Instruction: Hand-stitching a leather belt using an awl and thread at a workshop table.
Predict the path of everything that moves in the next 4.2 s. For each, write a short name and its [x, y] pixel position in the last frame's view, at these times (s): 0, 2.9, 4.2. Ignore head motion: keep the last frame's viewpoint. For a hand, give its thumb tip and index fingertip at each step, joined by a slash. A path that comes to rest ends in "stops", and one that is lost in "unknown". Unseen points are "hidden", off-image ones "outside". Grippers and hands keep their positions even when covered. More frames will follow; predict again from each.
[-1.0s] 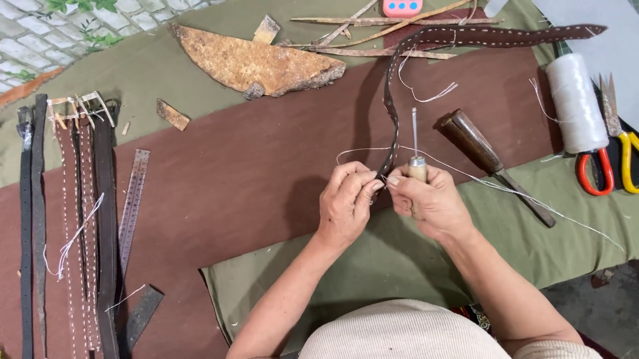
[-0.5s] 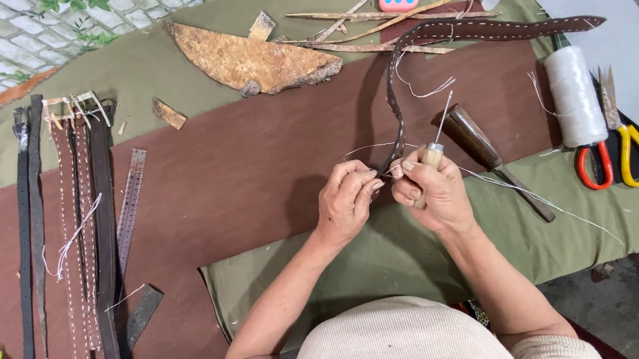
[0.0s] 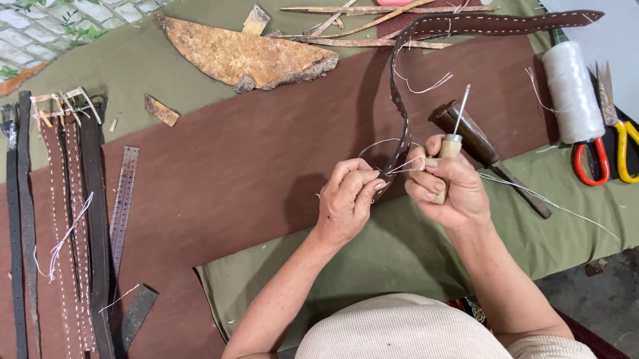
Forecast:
brown leather belt with white stitching: [402, 42] [497, 118] [479, 141]
wooden-handled awl: [450, 148] hidden [415, 223]
long white stitching thread: [499, 182] [487, 191] [490, 195]
left hand: [379, 180]/[376, 177] [356, 183]/[357, 186] [359, 191]/[365, 189]
right hand: [428, 167]/[433, 152] [600, 86]/[600, 67] [418, 228]/[408, 210]

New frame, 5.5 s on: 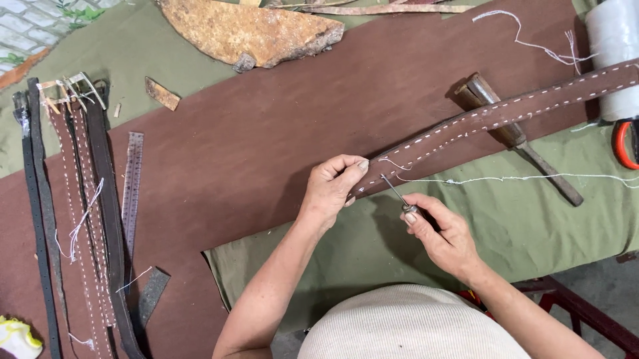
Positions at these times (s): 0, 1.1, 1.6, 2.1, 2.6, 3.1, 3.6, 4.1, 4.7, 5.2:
brown leather belt with white stitching: [496, 116] [506, 121] [528, 129] [547, 126] [542, 131] [540, 120] [555, 124] [565, 121] [531, 106] [532, 108]
wooden-handled awl: [409, 208] [402, 195] hidden hidden hidden hidden hidden hidden hidden hidden
left hand: [365, 165]/[367, 164] [375, 169]/[376, 166] [400, 190]/[403, 190] [416, 198]/[420, 195] [418, 199]/[422, 201] [432, 200]/[433, 195] [420, 205]/[419, 200] [420, 209]/[416, 198] [411, 204]/[407, 210] [413, 210]/[409, 212]
right hand: [410, 216]/[401, 200] [400, 201]/[400, 188] [417, 206]/[413, 207] [432, 186]/[411, 190] [433, 194]/[414, 194] [438, 193]/[417, 198] [441, 189]/[420, 196] [437, 186]/[416, 199] [426, 181]/[415, 203] [427, 184]/[418, 203]

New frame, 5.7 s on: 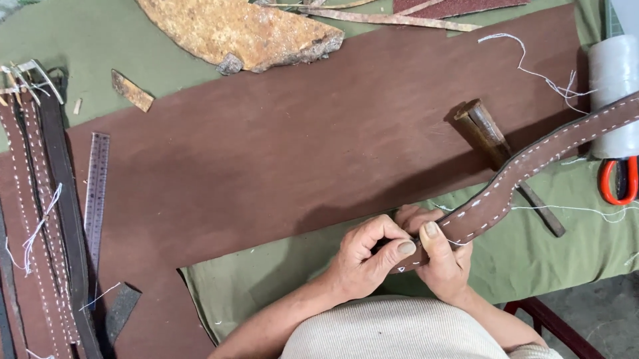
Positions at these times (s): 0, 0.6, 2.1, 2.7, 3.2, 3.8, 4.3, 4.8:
brown leather belt with white stitching: [537, 157] [526, 165] [520, 152] [550, 142] [518, 174] [500, 187] [498, 190] [499, 196]
long white stitching thread: [564, 207] [564, 207] [564, 207] [564, 207] [564, 207] [546, 208] [542, 208] [554, 210]
left hand: [407, 244]/[403, 248] [408, 245]/[403, 248] [409, 253]/[403, 250] [404, 227]/[402, 227] [364, 222]/[363, 231] [366, 229]/[369, 230] [367, 229]/[370, 232] [370, 236]/[374, 237]
right hand: [425, 226]/[409, 235] [425, 227]/[412, 240] [424, 231]/[411, 243] [431, 215]/[409, 214] [416, 248]/[416, 239] [413, 222]/[403, 223] [396, 229]/[398, 215] [428, 229]/[426, 229]

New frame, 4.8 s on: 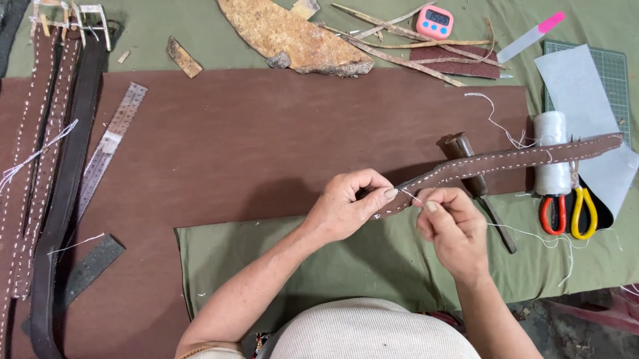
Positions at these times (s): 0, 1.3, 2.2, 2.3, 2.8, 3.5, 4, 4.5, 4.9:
brown leather belt with white stitching: [496, 162] [500, 163] [495, 162] [496, 161] [497, 161] [502, 156] [497, 150] [520, 154] [488, 157]
long white stitching thread: [509, 228] [525, 237] [517, 232] [523, 234] [492, 224] [411, 184] [421, 184] [404, 148] [469, 196]
left hand: [393, 194]/[395, 197] [393, 189]/[397, 191] [393, 187]/[397, 189] [394, 187]/[398, 190] [394, 180]/[394, 184] [386, 183]/[382, 188] [377, 175]/[385, 179] [378, 178]/[386, 179] [377, 172]/[382, 177]
right hand: [430, 205]/[429, 205] [413, 183]/[410, 185] [415, 180]/[413, 182] [413, 177]/[412, 178] [394, 197]/[392, 193] [430, 202]/[427, 192] [447, 211]/[445, 200] [421, 126]/[424, 123] [357, 201]/[366, 209]

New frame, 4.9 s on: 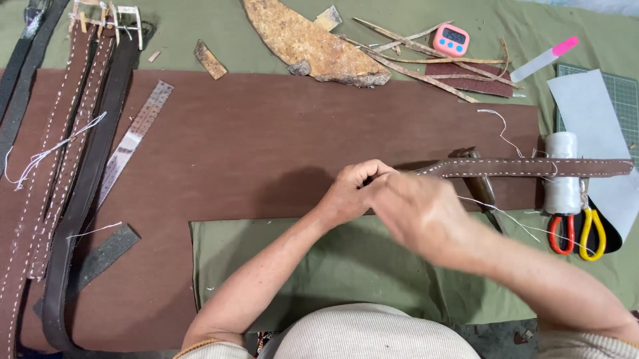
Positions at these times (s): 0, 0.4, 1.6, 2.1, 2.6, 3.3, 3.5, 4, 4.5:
brown leather belt with white stitching: [504, 168] [502, 165] [493, 157] [496, 154] [501, 159] [501, 160] [502, 162] [497, 163] [484, 156]
wooden-handled awl: hidden hidden [378, 195] [401, 210] [400, 216] [400, 227] [401, 221] [399, 209] [404, 229]
long white stitching thread: [484, 204] [468, 198] [461, 114] [461, 114] [461, 114] [461, 114] [461, 114] [461, 114] [448, 139]
left hand: [393, 177]/[397, 182] [403, 185]/[398, 179] [381, 163]/[380, 162] [386, 163]/[385, 163] [389, 171]/[389, 174] [382, 172]/[381, 181] [387, 171]/[388, 180] [383, 165]/[385, 171] [363, 152]/[367, 161]
right hand: [374, 202]/[382, 210] [390, 225]/[389, 227] [398, 195]/[403, 184] [407, 198]/[388, 202] [404, 218]/[399, 209] [403, 225]/[399, 225] [412, 218]/[393, 212] [388, 215]/[401, 207] [405, 229]/[402, 222]

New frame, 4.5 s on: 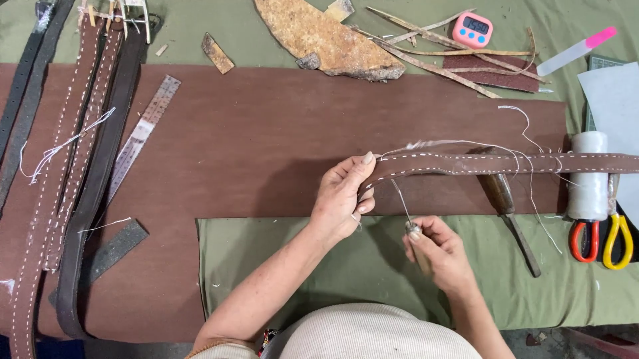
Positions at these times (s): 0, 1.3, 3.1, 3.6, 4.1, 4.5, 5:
brown leather belt with white stitching: [504, 164] [517, 167] [508, 163] [505, 153] [513, 155] [512, 162] [502, 162]
wooden-handled awl: [414, 234] [405, 196] hidden hidden [613, 239] [418, 191] [423, 191]
long white stitching thread: [464, 142] [509, 162] hidden hidden [577, 221] stops
left hand: [372, 155]/[376, 165] [370, 150]/[369, 163] [372, 145]/[370, 156] [378, 158]/[379, 167] [387, 186]/[390, 189] [383, 202]/[382, 201] [370, 194]/[373, 198]
right hand: [415, 234]/[412, 227] [379, 188]/[384, 186] unknown

